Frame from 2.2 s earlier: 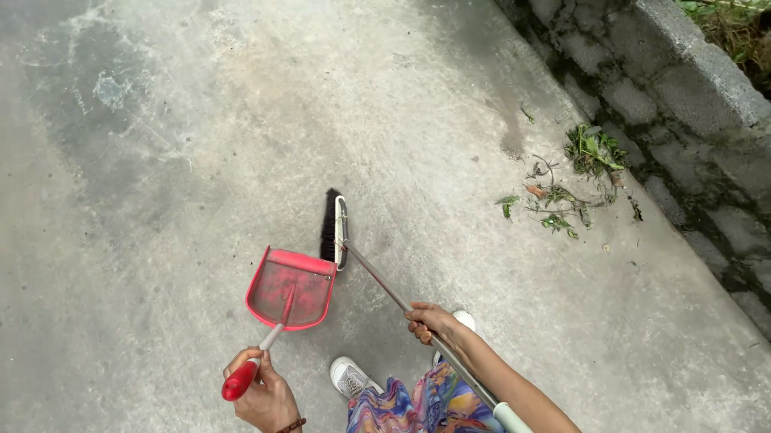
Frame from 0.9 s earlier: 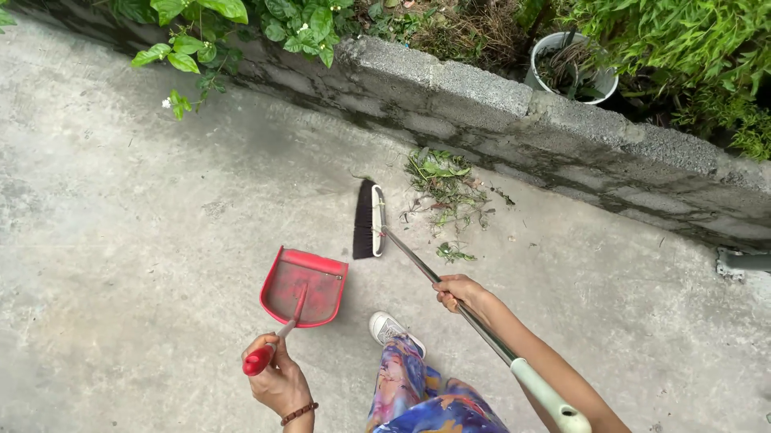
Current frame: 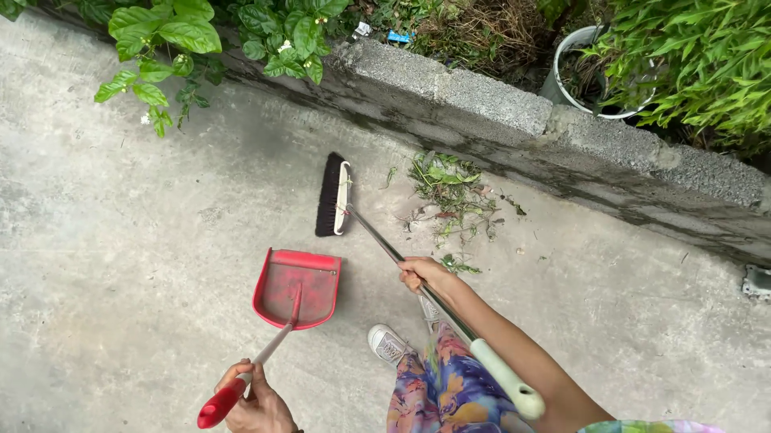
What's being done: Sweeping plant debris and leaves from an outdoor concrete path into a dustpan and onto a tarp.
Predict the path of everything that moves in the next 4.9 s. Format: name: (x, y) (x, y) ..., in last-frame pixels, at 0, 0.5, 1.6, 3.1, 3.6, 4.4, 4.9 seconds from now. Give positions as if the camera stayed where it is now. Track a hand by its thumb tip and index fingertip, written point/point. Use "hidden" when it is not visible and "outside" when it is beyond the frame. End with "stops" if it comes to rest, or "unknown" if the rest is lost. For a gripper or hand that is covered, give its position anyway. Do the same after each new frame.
red long-handled dustpan: (296, 292) (358, 256) (480, 341) (655, 351) (632, 363) (591, 408) (595, 401)
broom with metal handle and black bristles: (393, 253) (437, 252) (601, 329) (732, 359) outside (695, 316) (673, 296)
pile of green leaves and twigs: (451, 196) (451, 196) (515, 220) (480, 226) stops
left hand: (257, 366)/(247, 367) (307, 331)/(299, 332) (445, 384)/(444, 390) (614, 424)/(612, 426) (592, 429)/(592, 431) outside outside
right hand: (397, 264)/(405, 269) (450, 277)/(446, 269) (628, 381)/(614, 358) (715, 367)/(727, 370) outside (701, 338)/(692, 319) (684, 318)/(677, 295)

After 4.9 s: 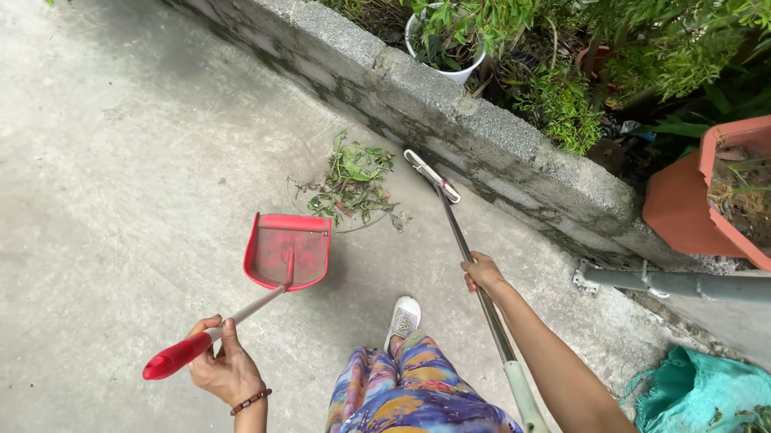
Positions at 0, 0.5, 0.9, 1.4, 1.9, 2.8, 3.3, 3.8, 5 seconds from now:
red long-handled dustpan: (288, 254) (269, 258) (250, 255) (217, 259) (202, 248) (222, 227) (221, 226) (220, 235) (153, 172)
broom with metal handle and black bristles: (464, 248) (441, 219) (426, 199) (392, 179) (395, 184) (395, 198) (301, 167) (374, 222) (197, 94)
pile of green leaves and twigs: (355, 183) (355, 183) (355, 183) (355, 183) (355, 183) (344, 186) (330, 168) (351, 183) (305, 152)
left hand: (229, 318)/(219, 320) (231, 313)/(222, 315) (223, 291)/(216, 291) (204, 282)/(199, 280) (188, 289)/(185, 293) (188, 287)/(183, 287) (182, 289)/(174, 290) (187, 284)/(179, 283) (124, 232)/(119, 229)
right hand: (463, 264)/(472, 251) (442, 235)/(443, 237) (435, 214)/(438, 218) (409, 190)/(411, 195) (404, 194)/(405, 192) (409, 219)/(412, 203) (310, 169)/(317, 179) (396, 232)/(406, 239) (203, 96)/(212, 102)

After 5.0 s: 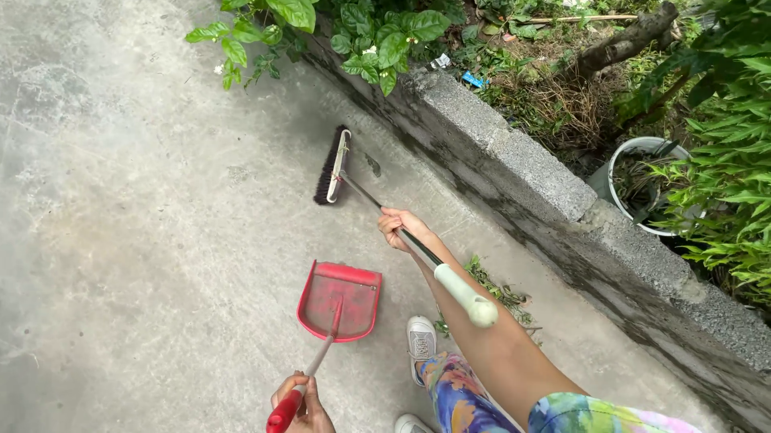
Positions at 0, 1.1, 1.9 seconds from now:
red long-handled dustpan: (339, 304) (437, 370) (485, 417)
broom with metal handle and black bristles: (378, 206) (608, 427) (629, 387)
pile of green leaves and twigs: (494, 296) (557, 367) (569, 374)
left hand: (311, 380)/(307, 378) (399, 400)/(394, 400) outside
right hand: (383, 208)/(393, 216) outside outside/(638, 403)

